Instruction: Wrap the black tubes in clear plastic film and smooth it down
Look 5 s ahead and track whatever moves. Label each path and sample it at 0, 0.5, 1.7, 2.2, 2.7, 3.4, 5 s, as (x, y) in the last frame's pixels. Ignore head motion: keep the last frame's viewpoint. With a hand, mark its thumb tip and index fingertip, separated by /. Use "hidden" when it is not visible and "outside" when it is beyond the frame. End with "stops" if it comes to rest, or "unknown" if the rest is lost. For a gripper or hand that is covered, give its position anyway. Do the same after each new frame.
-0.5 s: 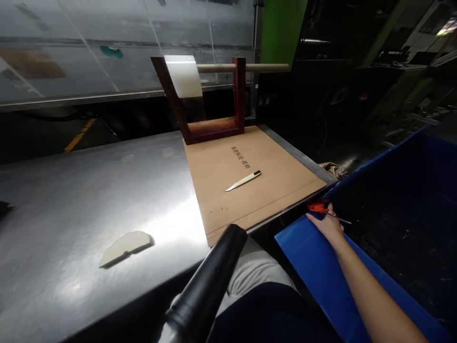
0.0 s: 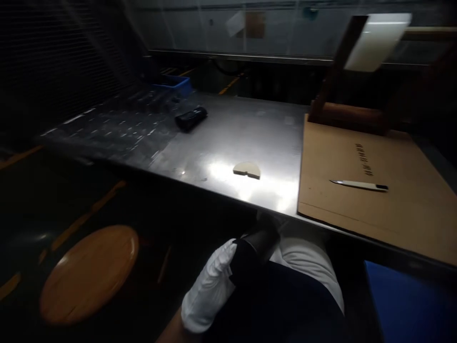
black plastic tube: (253, 252) (205, 269) (202, 258) (246, 221) (284, 189) (319, 166) (318, 174)
red air blow gun: (379, 284) (284, 282) hidden hidden outside outside outside
roll of clear plastic film: (377, 41) (377, 41) (377, 41) (377, 41) (377, 41) (377, 41) (374, 31)
left hand: (236, 248)/(239, 257) (197, 250)/(202, 249) (184, 290)/(187, 291) unknown

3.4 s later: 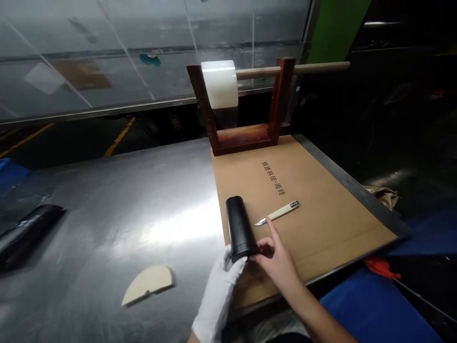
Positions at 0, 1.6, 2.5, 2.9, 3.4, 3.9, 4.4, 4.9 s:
black plastic tube: (241, 229) (248, 223) (248, 223) (248, 223) (248, 223) (248, 223) (250, 219) (249, 219)
roll of clear plastic film: (220, 84) (215, 84) (210, 78) (206, 73) (202, 66) (199, 72) (193, 80) (191, 88)
right hand: (251, 254)/(267, 218) (236, 142)/(241, 136) (253, 168)/(256, 171) (253, 171)/(260, 175) (264, 220)/(272, 226) (262, 230)/(273, 236) (260, 229)/(270, 236) (262, 231)/(272, 239)

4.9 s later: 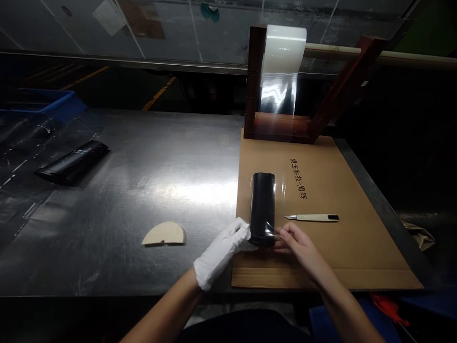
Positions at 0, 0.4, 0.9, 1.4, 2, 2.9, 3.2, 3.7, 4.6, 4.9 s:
black plastic tube: (263, 210) (265, 209) (265, 210) (265, 210) (266, 211) (266, 209) (266, 209) (265, 211) (272, 213) (274, 214)
right hand: (280, 229)/(285, 238) (281, 232)/(286, 240) (284, 231)/(288, 240) (286, 233)/(290, 242) (282, 233)/(287, 243) (283, 234)/(280, 231) (277, 235)/(271, 232) (277, 237)/(270, 231) (284, 234)/(276, 226) (285, 236)/(276, 230)

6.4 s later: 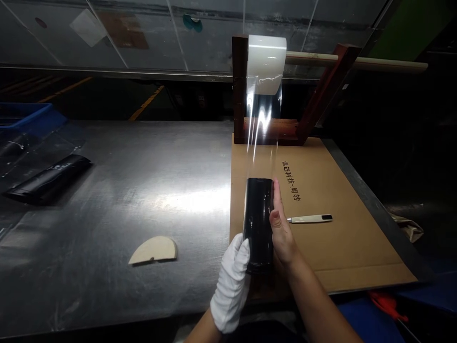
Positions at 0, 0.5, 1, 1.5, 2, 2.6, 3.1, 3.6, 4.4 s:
black plastic tube: (259, 225) (254, 223) (248, 226) (249, 226) (249, 226) (249, 227) (250, 229) (250, 231) (257, 247)
cream-handled craft knife: (310, 219) (310, 219) (308, 214) (297, 178) (291, 178) (292, 178) (308, 191) (285, 182) hidden
left hand: (249, 236)/(258, 236) (252, 242)/(256, 236) (245, 241)/(249, 237) (246, 243)/(247, 236) (246, 243)/(246, 238) (247, 244)/(247, 239) (243, 244)/(249, 241) (244, 247)/(249, 245) (253, 278)/(247, 271)
right hand: (272, 209)/(277, 182) (272, 219)/(274, 191) (308, 213)/(304, 214) (292, 179)/(286, 174) (287, 179)/(281, 174) (282, 178)/(278, 176) (297, 189)/(295, 187) (279, 182)/(269, 177) unknown

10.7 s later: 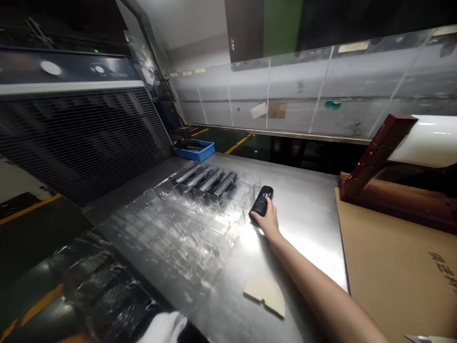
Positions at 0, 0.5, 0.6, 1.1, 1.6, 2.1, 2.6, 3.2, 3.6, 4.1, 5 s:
black plastic tube: (261, 204) (308, 185) (307, 185) (304, 185) (269, 177) (260, 173) (239, 164) stops
black plastic tube: (226, 184) (226, 184) (226, 184) (226, 184) (226, 184) (249, 188) (244, 189) (254, 172) (315, 326) hidden outside
right hand: (253, 211)/(266, 196) (305, 190)/(319, 182) (305, 190)/(320, 182) (299, 188)/(311, 182) (278, 179)/(279, 173) (269, 174)/(269, 172) (289, 180)/(283, 178) (306, 203)/(297, 199) outside/(296, 296) unknown

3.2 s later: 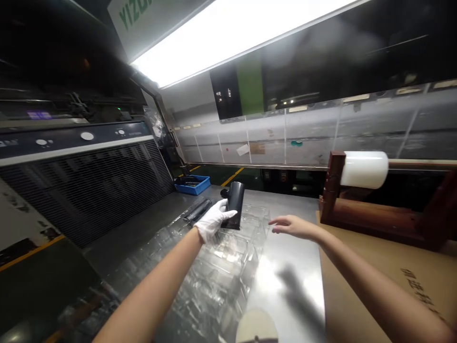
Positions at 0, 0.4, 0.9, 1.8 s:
black plastic tube: (233, 205) (245, 300) hidden outside
left hand: (237, 210)/(238, 201) outside/(243, 288) unknown
right hand: (273, 228)/(268, 225) outside/(248, 303) unknown

